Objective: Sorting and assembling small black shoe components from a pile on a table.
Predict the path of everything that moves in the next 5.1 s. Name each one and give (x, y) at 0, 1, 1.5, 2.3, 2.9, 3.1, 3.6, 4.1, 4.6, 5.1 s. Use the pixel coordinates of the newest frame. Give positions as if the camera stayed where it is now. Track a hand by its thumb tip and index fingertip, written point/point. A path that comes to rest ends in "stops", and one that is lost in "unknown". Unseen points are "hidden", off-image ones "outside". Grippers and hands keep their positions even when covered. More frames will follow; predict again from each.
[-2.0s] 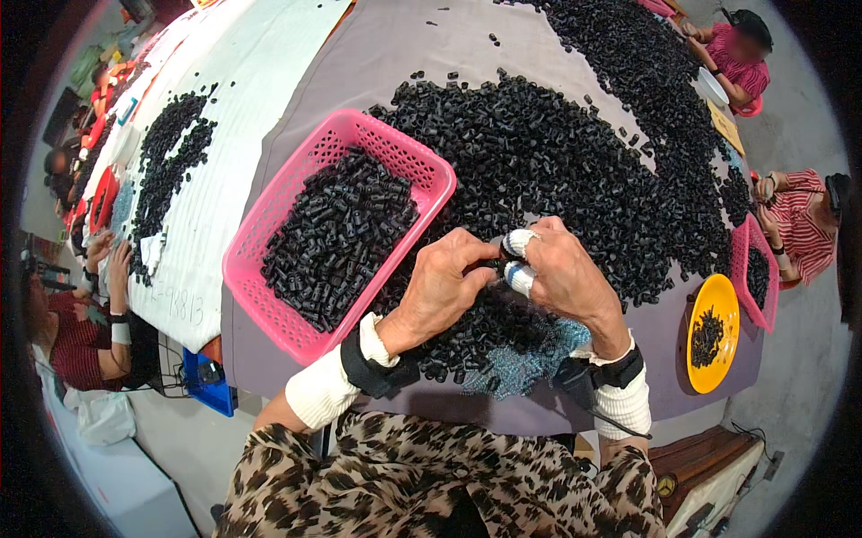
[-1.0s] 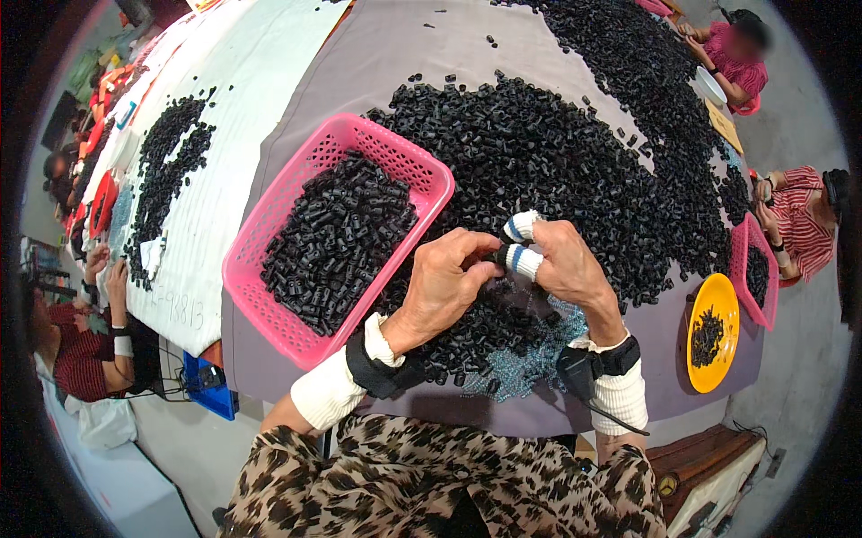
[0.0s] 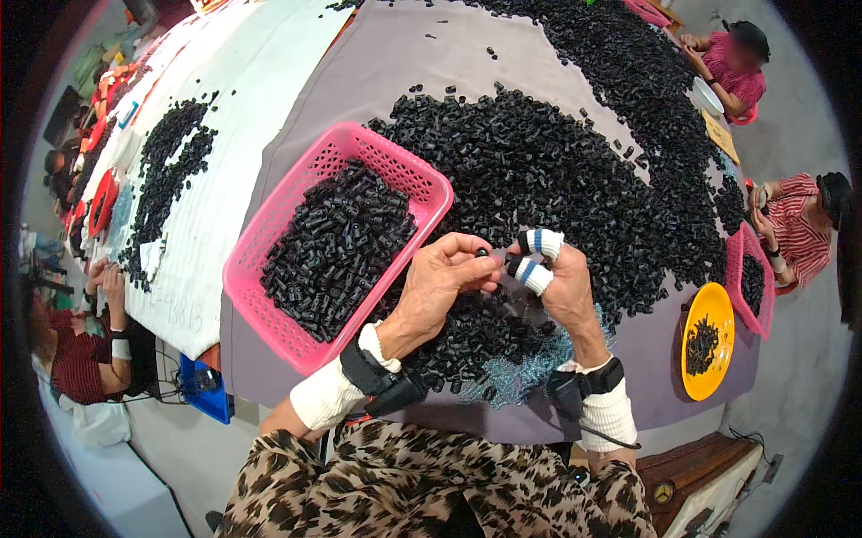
small black plastic barrel: (482, 254) (503, 263) (506, 263) (502, 261) (501, 261) (500, 264) stops
small black plastic plunger: hidden (520, 255) (520, 259) (516, 263) (512, 266) (512, 267) (509, 266) (508, 269) stops
left hand: (489, 260)/(489, 251) (506, 272)/(505, 259) (504, 276)/(510, 252) (497, 271)/(502, 253) (497, 271)/(504, 253) (495, 275)/(502, 255) stops
right hand: (512, 264)/(512, 250) (537, 283)/(531, 270) (527, 270)/(524, 249) (522, 282)/(522, 260) (518, 277)/(515, 257) (515, 280)/(514, 259) (512, 282)/(512, 257) (511, 287)/(513, 262) stops

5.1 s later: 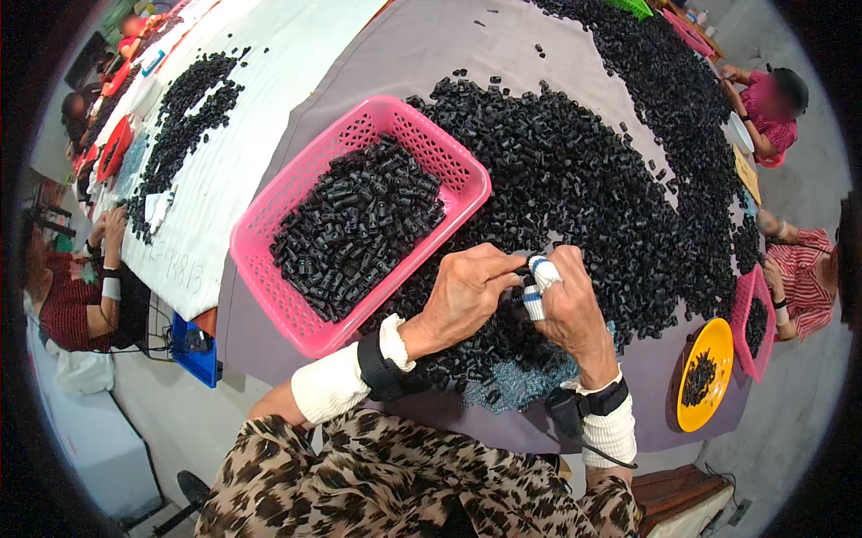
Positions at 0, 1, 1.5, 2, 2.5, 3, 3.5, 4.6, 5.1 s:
left hand: (514, 279)/(522, 259) (521, 270)/(526, 262) (525, 260)/(538, 277) (526, 259)/(541, 274) (528, 260)/(542, 285) (534, 296)/(536, 316) (520, 308)/(526, 320) (437, 256)/(458, 257) (473, 275)/(486, 278)
right hand: (532, 296)/(535, 272) (536, 288)/(546, 277) (524, 282)/(544, 276) (521, 284)/(541, 278) (530, 289)/(546, 280) (522, 310)/(542, 305) (510, 319)/(527, 306) (583, 316)/(582, 301) (595, 302)/(590, 294)

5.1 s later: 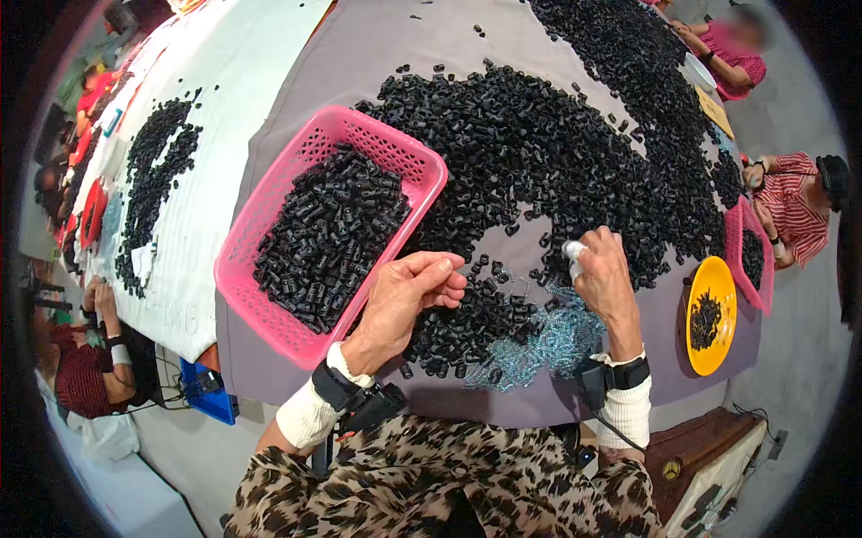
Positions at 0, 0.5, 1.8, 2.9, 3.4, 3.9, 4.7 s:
small black plastic barrel: hidden hidden (477, 256) (500, 264) (500, 257) stops
left hand: (446, 260)/(460, 262) (461, 261)/(473, 264) (485, 263)/(487, 249) (487, 275)/(498, 253) (489, 270)/(493, 251) (492, 271)/(499, 244) (497, 270)/(497, 251)
right hand: (578, 264)/(572, 257) (566, 265)/(558, 255) (538, 294)/(533, 291) (511, 264)/(499, 229) (506, 254)/(497, 225) (506, 253)/(499, 222) (514, 257)/(509, 224)

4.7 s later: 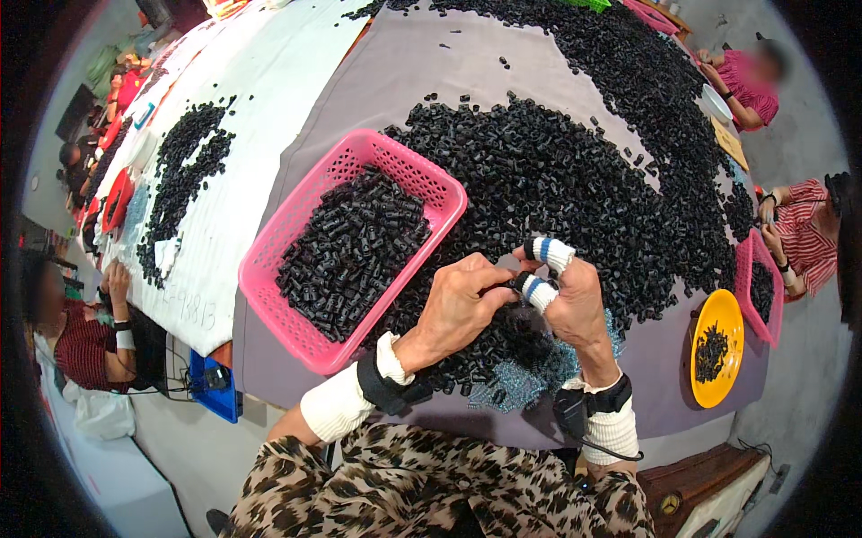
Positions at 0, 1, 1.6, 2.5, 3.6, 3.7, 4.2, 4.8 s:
small black plastic barrel: (519, 282) (484, 269) (486, 272) (487, 274) (494, 264) (497, 268) (511, 274) (510, 279)
small black plastic plunger: hidden hidden hidden hidden (515, 261) (515, 261) (525, 274) (519, 284)
left hand: (509, 294)/(510, 277) (486, 280)/(488, 266) (485, 282)/(490, 270) (486, 286)/(491, 272) (499, 275)/(505, 261) (501, 278)/(506, 263) (506, 288)/(512, 267) (503, 291)/(508, 272)
right hand: (525, 283)/(522, 251) (546, 298)/(539, 287) (562, 289)/(554, 280) (553, 279)/(545, 271) (521, 297)/(523, 285) (523, 299)/(524, 287) (527, 292)/(531, 268) (521, 299)/(523, 277)

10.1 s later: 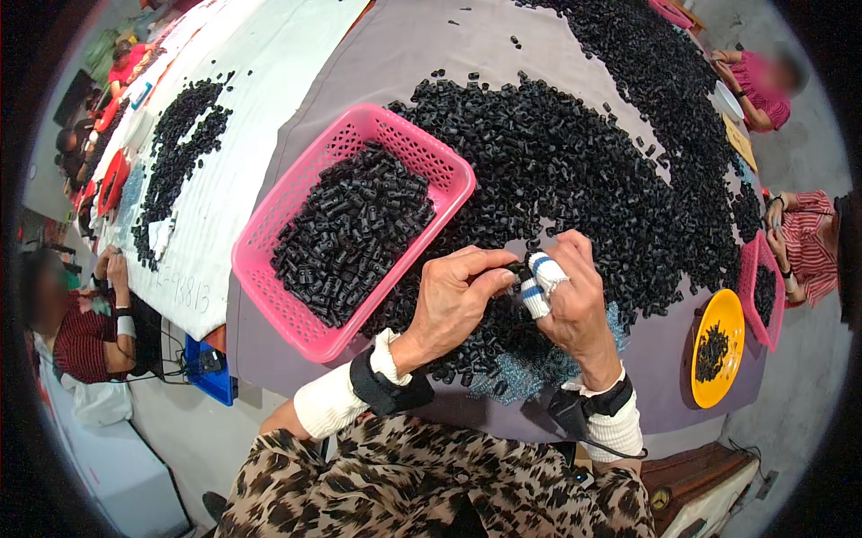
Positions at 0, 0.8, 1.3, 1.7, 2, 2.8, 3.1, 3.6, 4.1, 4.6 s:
small black plastic plunger: (525, 273) (524, 266) (526, 268) (527, 255) hidden hidden hidden hidden hidden hidden
left hand: (505, 275)/(512, 260) (504, 267)/(512, 252) (509, 268)/(516, 250) (511, 258)/(516, 248) (511, 247)/(523, 247) (501, 251)/(523, 263) (503, 246)/(524, 264) (348, 203)/(389, 206) (467, 249)/(486, 254) (505, 252)/(512, 249)
right hand: (526, 287)/(534, 273) (531, 285)/(535, 269) (535, 284)/(541, 274) (534, 274)/(543, 267) (516, 268)/(537, 257) (506, 279)/(528, 268) (511, 278)/(530, 268) (583, 254)/(586, 246) (553, 247)/(547, 241) (536, 267)/(542, 251)

